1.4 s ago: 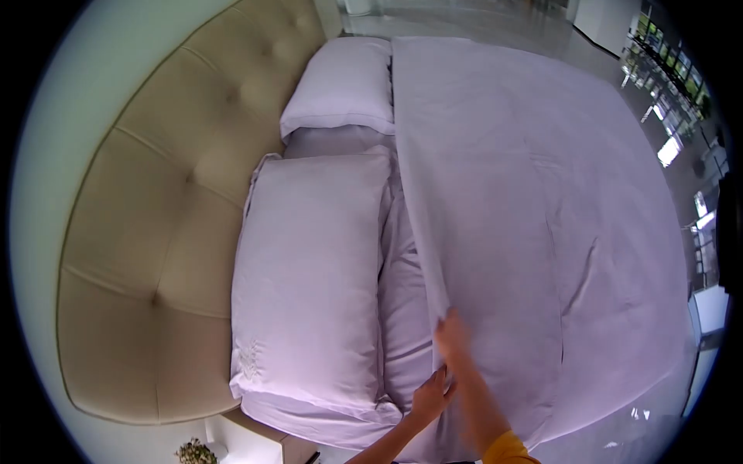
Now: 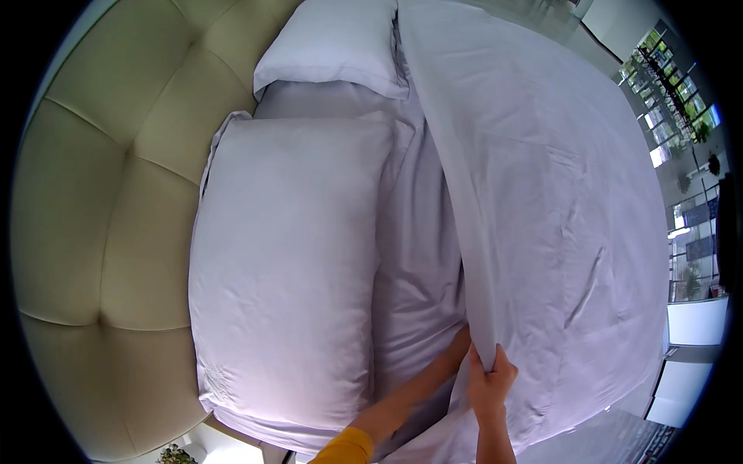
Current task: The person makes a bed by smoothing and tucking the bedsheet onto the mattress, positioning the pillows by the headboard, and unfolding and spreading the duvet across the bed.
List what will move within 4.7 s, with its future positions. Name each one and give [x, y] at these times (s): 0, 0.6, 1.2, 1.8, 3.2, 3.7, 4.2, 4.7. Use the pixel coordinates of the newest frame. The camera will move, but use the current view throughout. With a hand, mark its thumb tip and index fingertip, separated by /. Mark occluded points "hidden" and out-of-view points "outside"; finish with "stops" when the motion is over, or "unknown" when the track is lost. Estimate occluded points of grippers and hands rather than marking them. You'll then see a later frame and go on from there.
lavender duvet: [551, 220] [543, 217] [535, 224] [547, 252] [559, 273] [549, 286] [544, 305] [537, 293]
lavender bedsheet: [416, 307] [416, 311] [399, 319] [393, 335] [293, 435] stops
left hand: [475, 339]/[476, 327] [472, 308]/[471, 298] [423, 366]/[415, 350] [420, 386]/[423, 373] [390, 429]/[378, 431] [391, 463]/[376, 457] [373, 463]/[367, 460] [309, 449]/[316, 451]
right hand: [476, 348]/[482, 360] [477, 346]/[482, 357] [430, 344]/[441, 353] [426, 344]/[440, 353] [532, 412]/[532, 416] [514, 446]/[518, 442] [512, 460]/[516, 460] [455, 454]/[460, 452]

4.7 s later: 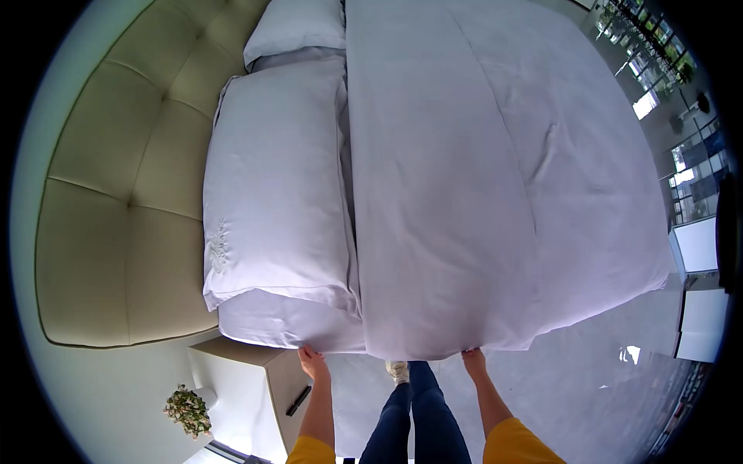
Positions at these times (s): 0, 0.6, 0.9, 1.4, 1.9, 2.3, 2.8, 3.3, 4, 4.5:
lavender duvet: [493, 162] [496, 145] [484, 137] [515, 150] [515, 150] [515, 150] [515, 150] [595, 178] [559, 167] [561, 167]
left hand: [305, 345]/[313, 350] [277, 334]/[266, 343] [254, 342]/[247, 347] [231, 325]/[221, 325] [252, 305]/[239, 282] [376, 373]/[372, 346] [526, 382]/[533, 363] [546, 345]/[549, 330] [543, 334]/[543, 331] [547, 338]/[544, 335]
right hand: [462, 351]/[468, 349] [445, 346]/[445, 352] [391, 364]/[393, 361] [311, 371]/[313, 364] [348, 388]/[356, 383] [430, 448]/[432, 447] [538, 413]/[537, 413] [591, 344]/[588, 348] [595, 312]/[592, 319] [594, 319]/[591, 324]

